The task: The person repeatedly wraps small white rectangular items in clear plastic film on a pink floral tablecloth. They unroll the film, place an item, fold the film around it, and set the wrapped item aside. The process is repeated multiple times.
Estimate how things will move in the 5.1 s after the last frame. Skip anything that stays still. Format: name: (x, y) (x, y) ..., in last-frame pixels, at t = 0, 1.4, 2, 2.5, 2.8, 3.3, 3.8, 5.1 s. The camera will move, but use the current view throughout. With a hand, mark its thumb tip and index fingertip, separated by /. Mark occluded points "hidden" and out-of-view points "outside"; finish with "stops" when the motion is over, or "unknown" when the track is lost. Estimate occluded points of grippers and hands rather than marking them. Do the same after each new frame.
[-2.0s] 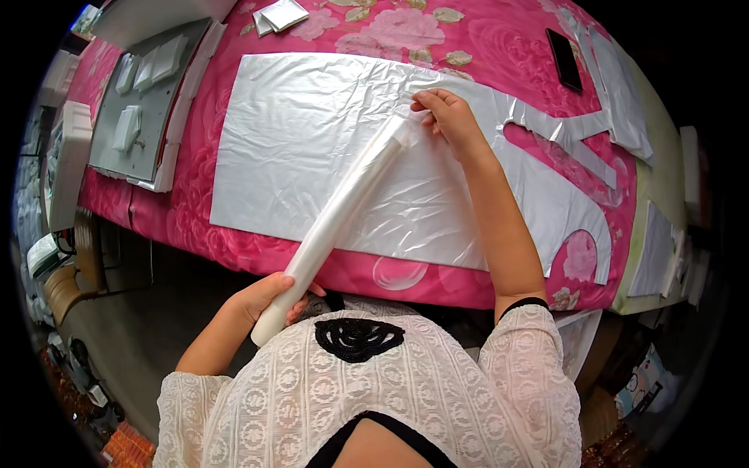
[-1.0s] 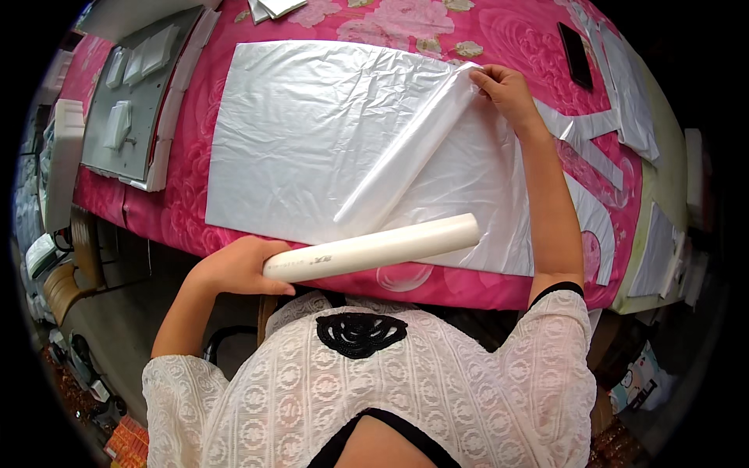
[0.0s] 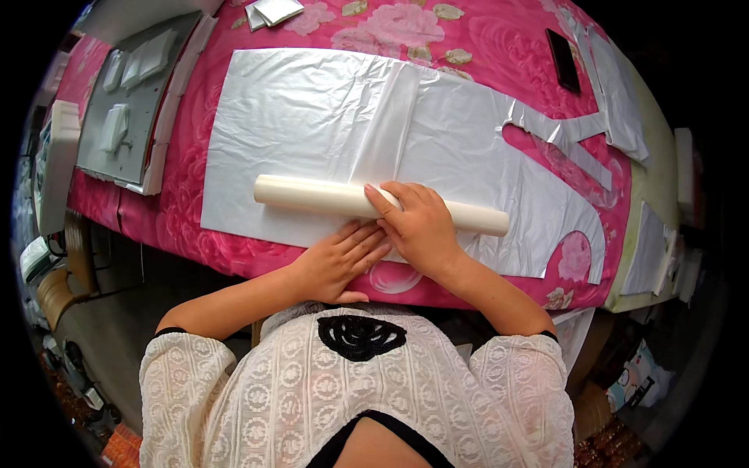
white plastic tube: (384, 202) (391, 80) stops
thin plastic apron: (377, 164) (371, 189) (372, 232) (381, 154) (384, 158) (384, 171) (376, 178) (369, 176)
left hand: (369, 299)/(385, 241) (365, 284)/(364, 275) (348, 230)/(369, 201) (379, 226)/(373, 167) (382, 230)/(377, 177) (368, 207)/(369, 196) (363, 201)/(354, 160) (337, 252)/(336, 220)
right hand: (386, 221)/(372, 185) (399, 233)/(372, 215) (396, 218)/(381, 206) (394, 173)/(399, 185) (395, 177)/(402, 143) (406, 178)/(392, 157) (395, 197)/(393, 195) (342, 190)/(344, 143)

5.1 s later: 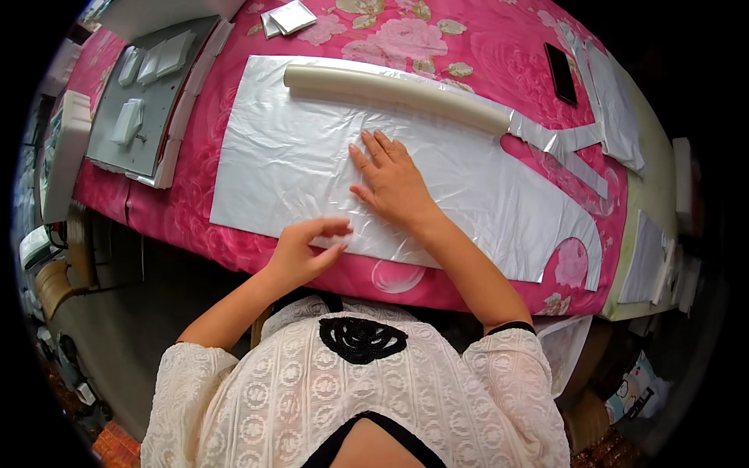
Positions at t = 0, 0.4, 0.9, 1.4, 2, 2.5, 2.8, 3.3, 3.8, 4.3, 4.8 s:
white plastic tube: (400, 92) (400, 92) (400, 92) (394, 99) (418, 188) (447, 209) (448, 210) (449, 211) (467, 217) (455, 215) (451, 212)
thin plastic apron: (374, 181) (294, 279) (301, 10) stops
thin plastic apron: (345, 164) (345, 164) (345, 164) (345, 164) (345, 164) (483, 197) (488, 199) (464, 194) (521, 219) (425, 185) (426, 182)
left hand: (342, 253)/(342, 223) (299, 292)/(298, 290) (280, 249)/(273, 220) (292, 240)/(291, 212) (429, 245)/(437, 185) (447, 272)/(467, 226) unknown
right hand: (349, 195)/(352, 150) (291, 287)/(284, 266) (306, 13)/(313, 16) (415, 102)/(421, 79) (488, 217)/(497, 191) (583, 239)/(586, 234) (579, 233)/(585, 224) (589, 259)/(593, 256) (523, 243)/(539, 231) (426, 297)/(458, 286) (418, 297)/(439, 295)

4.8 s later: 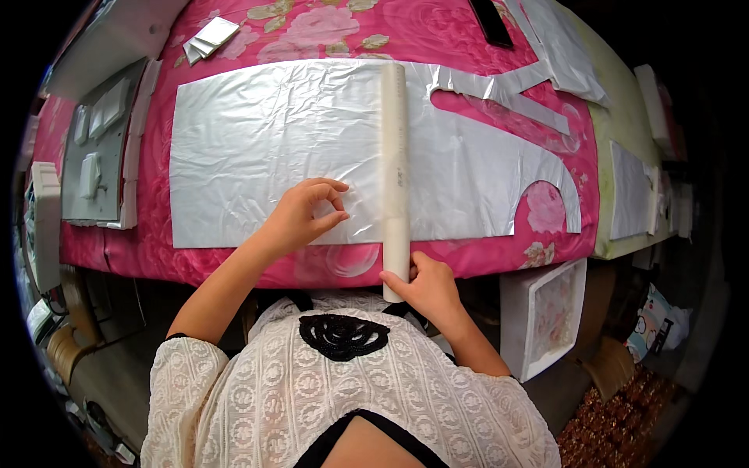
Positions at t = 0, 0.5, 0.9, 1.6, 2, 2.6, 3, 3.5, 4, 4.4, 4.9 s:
white plastic tube: (396, 183) (395, 183) (400, 184) (415, 185) (412, 184) (412, 176) (412, 176) (412, 176) (412, 176) (411, 180) (280, 184)
thin plastic apron: (357, 158) (359, 158) (333, 167) (354, 163) (354, 151) (353, 143) (348, 150) (350, 130) (315, 136) (321, 150) (253, 159)
left hand: (342, 227)/(340, 183) (359, 205)/(354, 193) (205, 162)/(208, 154) (329, 162)/(340, 127) (393, 200)/(394, 155) (391, 204)/(391, 159) unknown
right hand: (383, 275)/(407, 270) (383, 276)/(405, 272) (391, 276)/(412, 272) (402, 275)/(419, 271) (405, 260)/(423, 260) (522, 73)/(507, 59) (607, 92)/(598, 79) (261, 96)/(253, 70) (282, 204)/(262, 160) (422, 205)/(412, 165) (272, 227)/(248, 208)

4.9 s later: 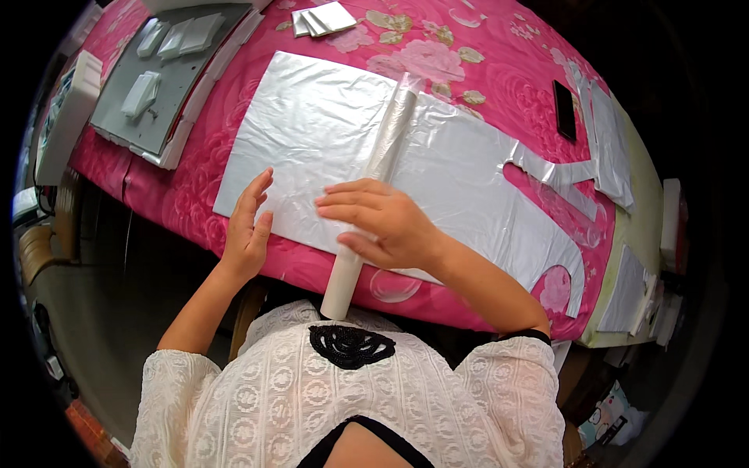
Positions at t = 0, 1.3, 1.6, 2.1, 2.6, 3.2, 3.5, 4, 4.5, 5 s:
white plastic tube: (371, 199) (312, 165) (347, 180) (324, 236) (323, 247) (367, 212) (384, 209) (399, 205) (399, 217) (420, 111)
thin plastic apron: (351, 164) (319, 137) (364, 150) (360, 197) (386, 180) (383, 189) (391, 180) (392, 174) (385, 188) (378, 199)
left hand: (272, 213)/(270, 173) (279, 281)/(301, 256) (309, 248)/(323, 234) (282, 275)/(309, 298) (262, 307)/(285, 316) (334, 224)/(347, 189) (359, 296)/(381, 243) (366, 306)/(383, 250) (372, 311)/(383, 258) (347, 296)/(362, 272)
right hand: (346, 235)/(330, 209) (312, 97)/(328, 85) (340, 137)/(357, 128) (424, 122)/(420, 128) (455, 118)/(454, 124) (428, 111)/(429, 115) (428, 109)/(428, 113) (417, 221)/(417, 187) (419, 228)/(409, 199) (428, 158)/(414, 132)

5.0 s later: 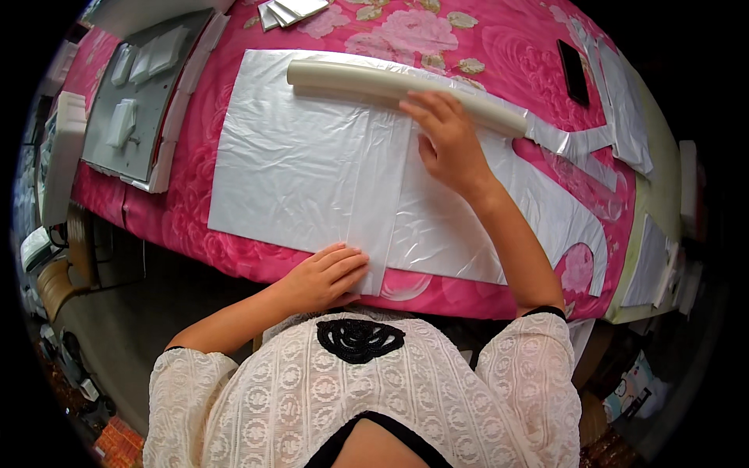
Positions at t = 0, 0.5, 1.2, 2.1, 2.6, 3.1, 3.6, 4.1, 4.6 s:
thin plastic apron: (379, 190) (372, 230) (388, 159) (387, 229) (387, 181) (396, 180) (388, 170) (274, 285) (311, 18)
left hand: (356, 294)/(369, 270) (355, 254)/(370, 217) (381, 229)/(384, 178) (365, 261)/(378, 222) (366, 188)/(356, 152) (410, 220)/(393, 153) (365, 238)/(358, 201) (292, 288)/(299, 288) (248, 70)/(237, 57)
right hand: (427, 140)/(407, 113) (392, 223)/(377, 204) (394, 188)/(406, 179) (404, 231)/(390, 218) (404, 183)/(412, 198) (404, 177)/(412, 199) (370, 181)/(371, 144) (275, 287)/(254, 253) (312, 18)/(314, 15)

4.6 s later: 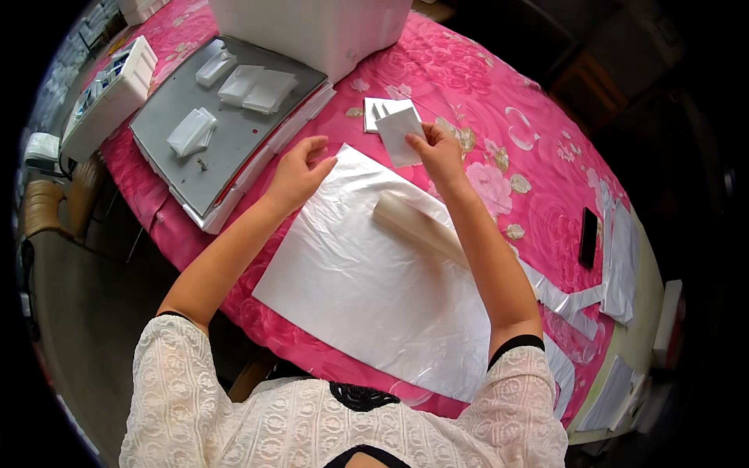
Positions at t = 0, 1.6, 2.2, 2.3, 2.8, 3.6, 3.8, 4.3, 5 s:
white plastic tube: (445, 239) (445, 239) (445, 239) (445, 239) (457, 245) (458, 329) (461, 342) (467, 351) (477, 359)
thin plastic apron: (398, 292) (398, 292) (398, 292) (398, 292) (398, 292) (398, 292) (398, 292) (520, 370) (447, 314)
stack of folded plastic squares: (380, 113) (391, 283) (235, 129) (243, 129) stops
left hand: (334, 163)/(325, 140) (373, 285)/(381, 266) (228, 133)/(224, 122) (235, 132)/(228, 118) (345, 242)/(360, 210) (458, 355)/(475, 314) (460, 368)/(486, 331) (472, 379)/(495, 346) (425, 314)/(421, 315)
right hand: (404, 139)/(405, 134) (387, 293)/(390, 279) (366, 313)/(372, 291) (371, 318)/(375, 295) (485, 299)/(500, 275) (467, 356)/(481, 334) (502, 356)/(521, 338) (562, 385)/(567, 382) (441, 411)/(465, 406)

